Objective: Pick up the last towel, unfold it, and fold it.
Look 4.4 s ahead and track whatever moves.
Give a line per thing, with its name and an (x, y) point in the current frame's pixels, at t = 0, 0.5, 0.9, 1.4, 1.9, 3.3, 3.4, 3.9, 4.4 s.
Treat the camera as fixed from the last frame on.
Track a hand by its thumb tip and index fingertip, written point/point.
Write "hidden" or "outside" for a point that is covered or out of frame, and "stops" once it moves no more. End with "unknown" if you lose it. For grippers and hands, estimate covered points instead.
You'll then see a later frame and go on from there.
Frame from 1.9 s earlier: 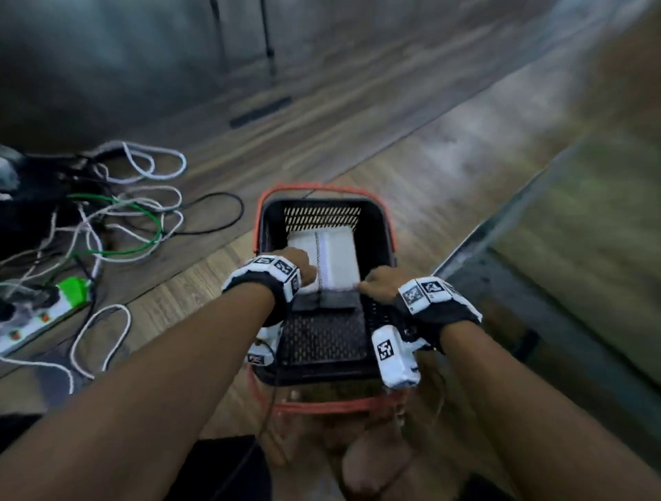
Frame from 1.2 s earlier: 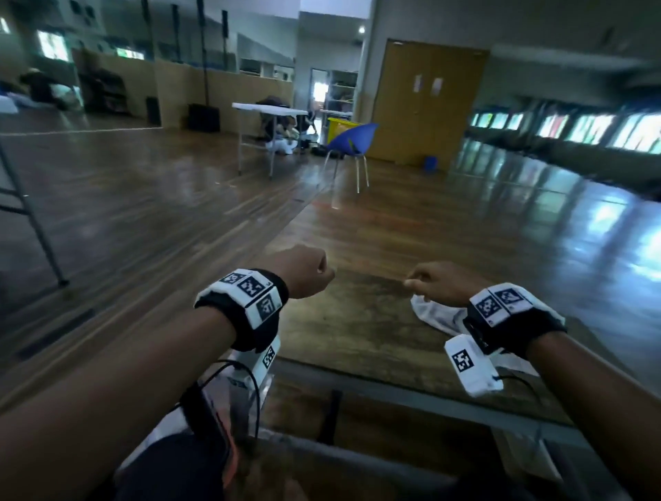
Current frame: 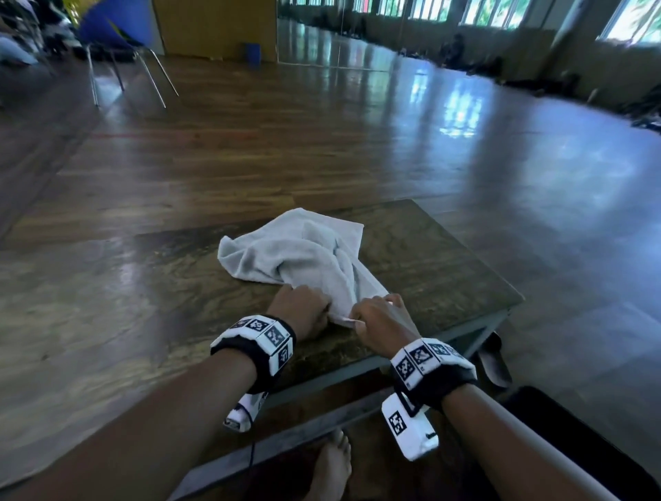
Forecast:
left hand: (328, 310)/(323, 312) (262, 200)/(263, 201) (83, 134)/(75, 100) (53, 136)/(38, 152) outside unknown
right hand: (357, 318)/(350, 318) (393, 268)/(396, 266) (239, 130)/(237, 125) (113, 113)/(115, 115) (172, 209)/(217, 213) unknown

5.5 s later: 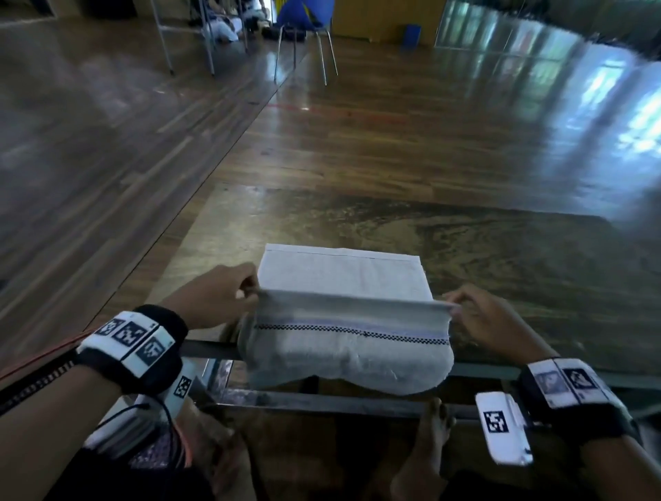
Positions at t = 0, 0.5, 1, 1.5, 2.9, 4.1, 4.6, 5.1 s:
white towel with checkered and lilac stripe: (347, 325) (344, 332) (341, 333) (339, 334) (368, 367) (353, 310) (350, 328) (350, 317)
left hand: (260, 297)/(252, 296) (252, 317)/(251, 319) (252, 254)/(255, 255) (261, 269)/(264, 268) (181, 247)/(176, 233) (264, 296)/(263, 288) (263, 317)/(257, 319) (268, 270)/(272, 270)
right hand: (448, 311)/(448, 313) (434, 323)/(432, 325) (427, 269)/(422, 267) (418, 281)/(415, 281) (572, 257)/(554, 244) (445, 302)/(442, 300) (448, 324)/(448, 322) (433, 285)/(428, 283)

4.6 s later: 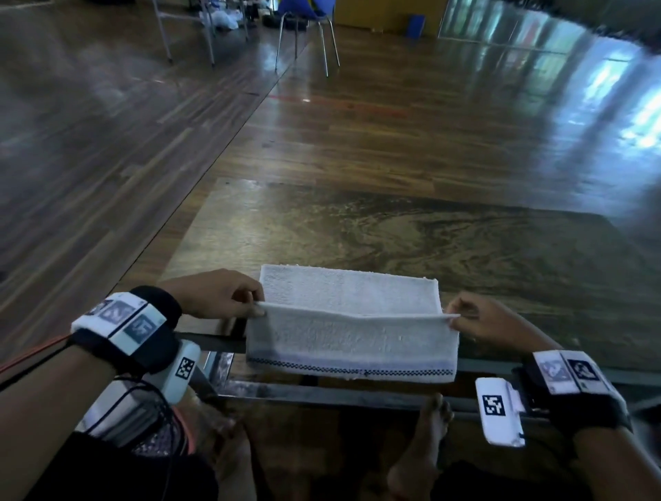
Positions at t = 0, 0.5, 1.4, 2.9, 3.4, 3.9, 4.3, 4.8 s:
white towel with checkered and lilac stripe: (351, 323) (350, 312) (354, 263) (354, 265) (352, 262) (353, 265) (358, 296) (356, 295)
left hand: (265, 311)/(259, 313) (270, 265)/(273, 265) (268, 292)/(276, 283) (266, 283)/(266, 279) (313, 282)/(318, 281) (296, 291)/(301, 285) (313, 305)/(311, 304) (345, 311)/(338, 270)
right hand: (447, 320)/(447, 319) (433, 281)/(428, 279) (438, 303)/(428, 292) (446, 300)/(439, 300) (403, 293)/(400, 291) (417, 307)/(412, 294) (425, 314)/(414, 314) (368, 314)/(379, 281)

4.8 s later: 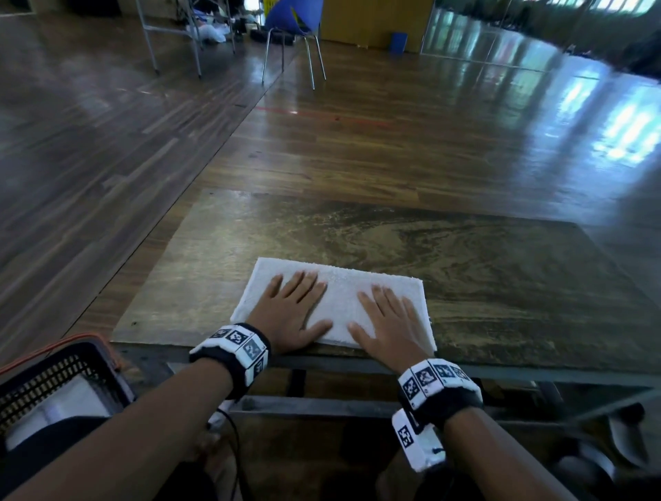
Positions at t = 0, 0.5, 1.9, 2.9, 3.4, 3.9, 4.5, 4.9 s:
white towel with checkered and lilac stripe: (339, 304) (320, 305) (342, 303) (341, 314) (351, 327) (362, 335) (363, 332) (361, 329)
left hand: (328, 320)/(321, 279) (242, 306)/(225, 305) (341, 329)/(339, 316) (320, 299)/(330, 290) (333, 305)/(307, 319) (327, 295)/(331, 293) (326, 285)/(326, 290) (325, 279)/(325, 283)
right hand: (351, 322)/(361, 289) (321, 287)/(341, 258) (370, 262)/(367, 268) (353, 348)/(351, 345) (391, 304)/(383, 295) (382, 296)/(383, 291) (393, 289)/(393, 291) (393, 287)/(394, 289)

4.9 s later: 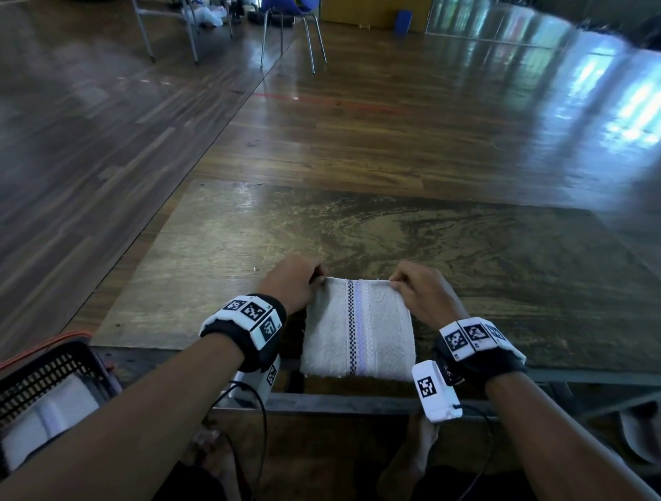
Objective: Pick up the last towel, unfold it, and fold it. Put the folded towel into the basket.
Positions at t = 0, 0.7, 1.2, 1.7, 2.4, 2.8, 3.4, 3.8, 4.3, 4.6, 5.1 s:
white towel with checkered and lilac stripe: (358, 327) (361, 319) (359, 320) (360, 313) (364, 338) (307, 340) hidden outside (35, 418) (56, 420) (38, 424)
left hand: (320, 275)/(320, 279) (356, 304)/(348, 272) (311, 290)/(297, 304) (332, 291)/(314, 306) (316, 327)/(317, 320) (185, 324)/(208, 296) unknown
right hand: (393, 282)/(395, 285) (373, 297)/(379, 275) (426, 294)/(422, 307) (392, 299)/(405, 323) (415, 345)/(400, 328) (419, 315)/(383, 285) outside (9, 409)/outside (69, 390)/(58, 387) (86, 397)/(87, 389) (45, 404)/(49, 375)

